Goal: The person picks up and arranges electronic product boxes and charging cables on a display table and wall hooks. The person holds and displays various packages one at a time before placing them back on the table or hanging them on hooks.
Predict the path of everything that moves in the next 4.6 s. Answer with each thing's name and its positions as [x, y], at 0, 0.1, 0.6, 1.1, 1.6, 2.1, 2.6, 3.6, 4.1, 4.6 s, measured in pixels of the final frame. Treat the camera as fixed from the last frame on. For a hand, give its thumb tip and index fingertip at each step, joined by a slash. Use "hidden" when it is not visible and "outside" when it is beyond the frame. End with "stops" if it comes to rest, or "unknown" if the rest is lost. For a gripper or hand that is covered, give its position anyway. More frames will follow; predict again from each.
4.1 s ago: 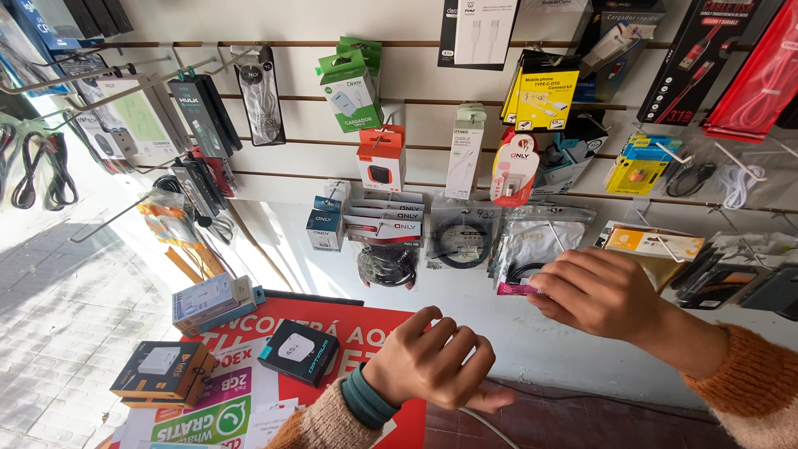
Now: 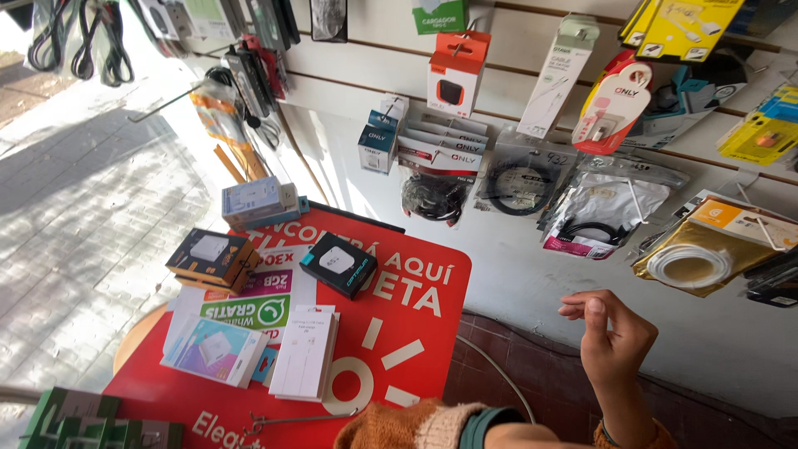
stack of flat white cable boxes: [304, 353] [304, 353] [304, 353] [304, 353] [304, 353] [299, 344] [269, 349] [301, 354] stops
right hand: [599, 296]/[568, 301] [603, 295]/[571, 302] [528, 273]/[508, 288] [441, 276]/[432, 291] [424, 292]/[419, 304] [431, 285]/[427, 296] [426, 286]/[422, 296] [366, 331]/[366, 341] [352, 427]/[359, 438] outside

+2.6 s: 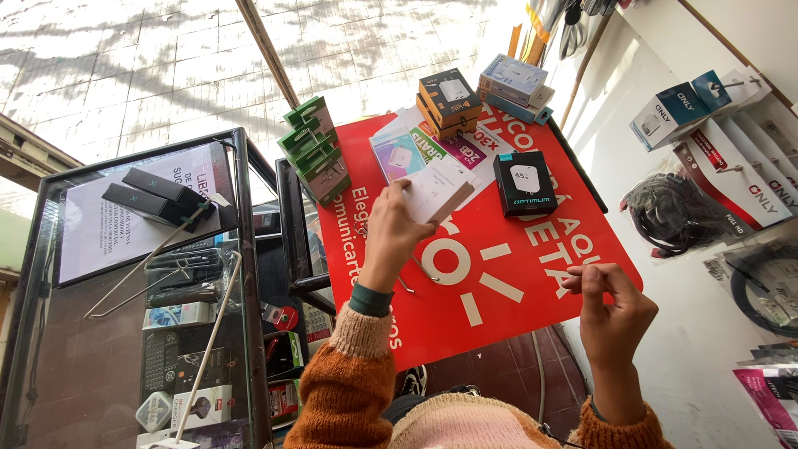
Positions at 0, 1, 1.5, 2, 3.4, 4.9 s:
stack of flat white cable boxes: [436, 191] [446, 218] [446, 218] [446, 218] hidden hidden
left hand: [439, 226]/[409, 184] [421, 252]/[399, 244] [408, 375]/[387, 376] outside outside outside
right hand: [590, 265]/[575, 271] [508, 244]/[498, 252] [439, 286]/[435, 298] [417, 363]/[419, 377] outside outside

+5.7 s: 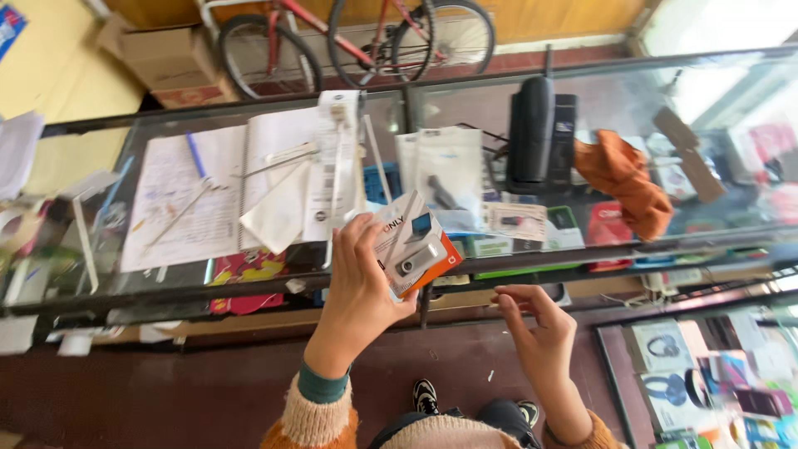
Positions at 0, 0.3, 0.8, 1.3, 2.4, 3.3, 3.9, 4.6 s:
white and orange ONLY flash drive pack: [415, 247] [550, 274] [605, 304] [618, 304] [653, 302] outside outside outside
small white pack with red card reader: [515, 221] [515, 221] [515, 221] [515, 221] [565, 209] outside outside outside
left hand: [413, 284]/[381, 226] [522, 325]/[521, 255] [570, 336]/[564, 258] [494, 212]/[504, 204] [559, 233]/[545, 207] [770, 288]/[758, 270] outside outside
right hand: [506, 296]/[501, 292] [586, 310]/[579, 295] [634, 324]/[632, 314] [650, 328]/[649, 316] [681, 331]/[680, 321] outside outside outside

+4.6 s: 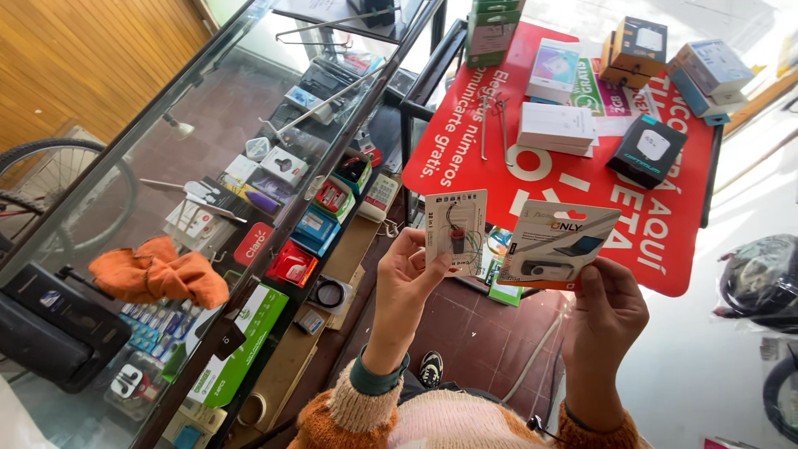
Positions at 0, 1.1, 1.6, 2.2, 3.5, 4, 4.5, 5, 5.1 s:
white and orange ONLY flash drive pack: [557, 246] [676, 237] [696, 231] [695, 273] [691, 283] [671, 246] [652, 208] [593, 172] [571, 165]
small white pack with red card reader: [456, 233] [617, 177] [659, 139] [674, 166] [663, 184] [644, 188] [629, 183] hidden hidden
left hand: [452, 256]/[440, 248] [585, 205]/[579, 199] [621, 167]/[623, 164] [638, 189]/[639, 188] [629, 205]/[644, 211] [621, 203]/[636, 218] [605, 190]/[617, 199] [554, 175]/[563, 186] [535, 173]/[540, 186]
right hand: [591, 271]/[595, 258] [689, 285]/[699, 280] [697, 286]/[713, 286] [690, 329]/[704, 331] [679, 345]/[702, 355] [666, 328]/[685, 337] [649, 282]/[667, 288] [615, 230]/[621, 223] [599, 217]/[599, 209]

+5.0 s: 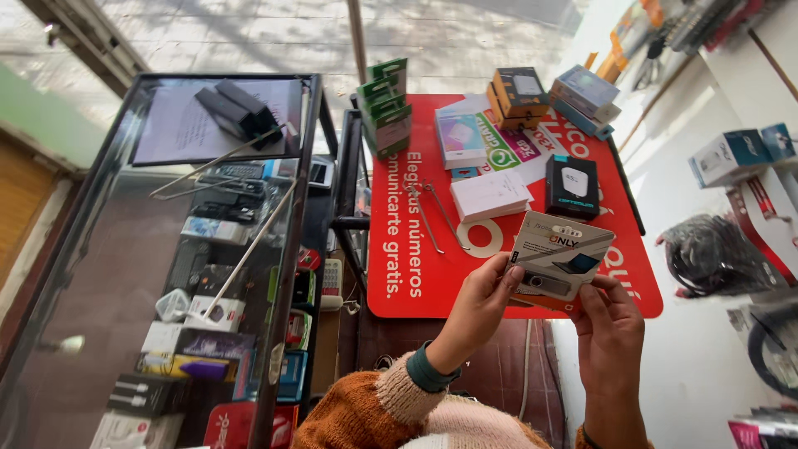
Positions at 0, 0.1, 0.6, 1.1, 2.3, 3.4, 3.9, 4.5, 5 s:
white and orange ONLY flash drive pack: [559, 262] [535, 261] [384, 352] [221, 404] [201, 437] hidden hidden hidden hidden
left hand: [520, 270]/[530, 272] [502, 273]/[509, 280] [373, 371]/[364, 345] outside outside/[283, 444] [555, 327]/[573, 326] [542, 292]/[560, 295] [532, 290]/[548, 293] [530, 291]/[547, 296]
right hand: [587, 288]/[586, 276] [567, 281]/[560, 268] [415, 327]/[409, 307] [252, 371]/[257, 343] [316, 386]/[309, 370] [682, 371]/[653, 357] [637, 368]/[609, 350] [625, 367]/[599, 353] [622, 361]/[598, 348]

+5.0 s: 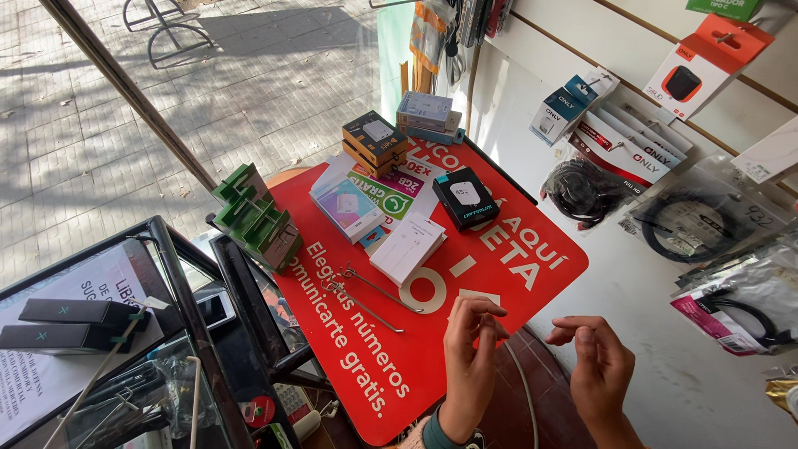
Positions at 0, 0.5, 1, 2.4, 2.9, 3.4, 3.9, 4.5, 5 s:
pastel blue and pink charger boxes: [349, 208] [349, 208] [349, 208] [349, 208] [340, 206] [348, 198] [375, 203] [392, 181] [479, 231]
left hand: [486, 317]/[502, 316] [476, 317]/[492, 315] [470, 319]/[484, 316] [437, 298]/[438, 285] [329, 246]/[332, 223] [351, 232]/[350, 217] [364, 213]/[374, 173] [378, 206]/[375, 168] [485, 255]/[443, 223]
right hand: [583, 327]/[558, 323] [567, 322]/[548, 317] [558, 317]/[536, 315] [566, 319]/[543, 318] [525, 312]/[509, 305] [527, 310]/[520, 297] [544, 305]/[524, 305] [516, 283]/[516, 272] [477, 277]/[494, 257]

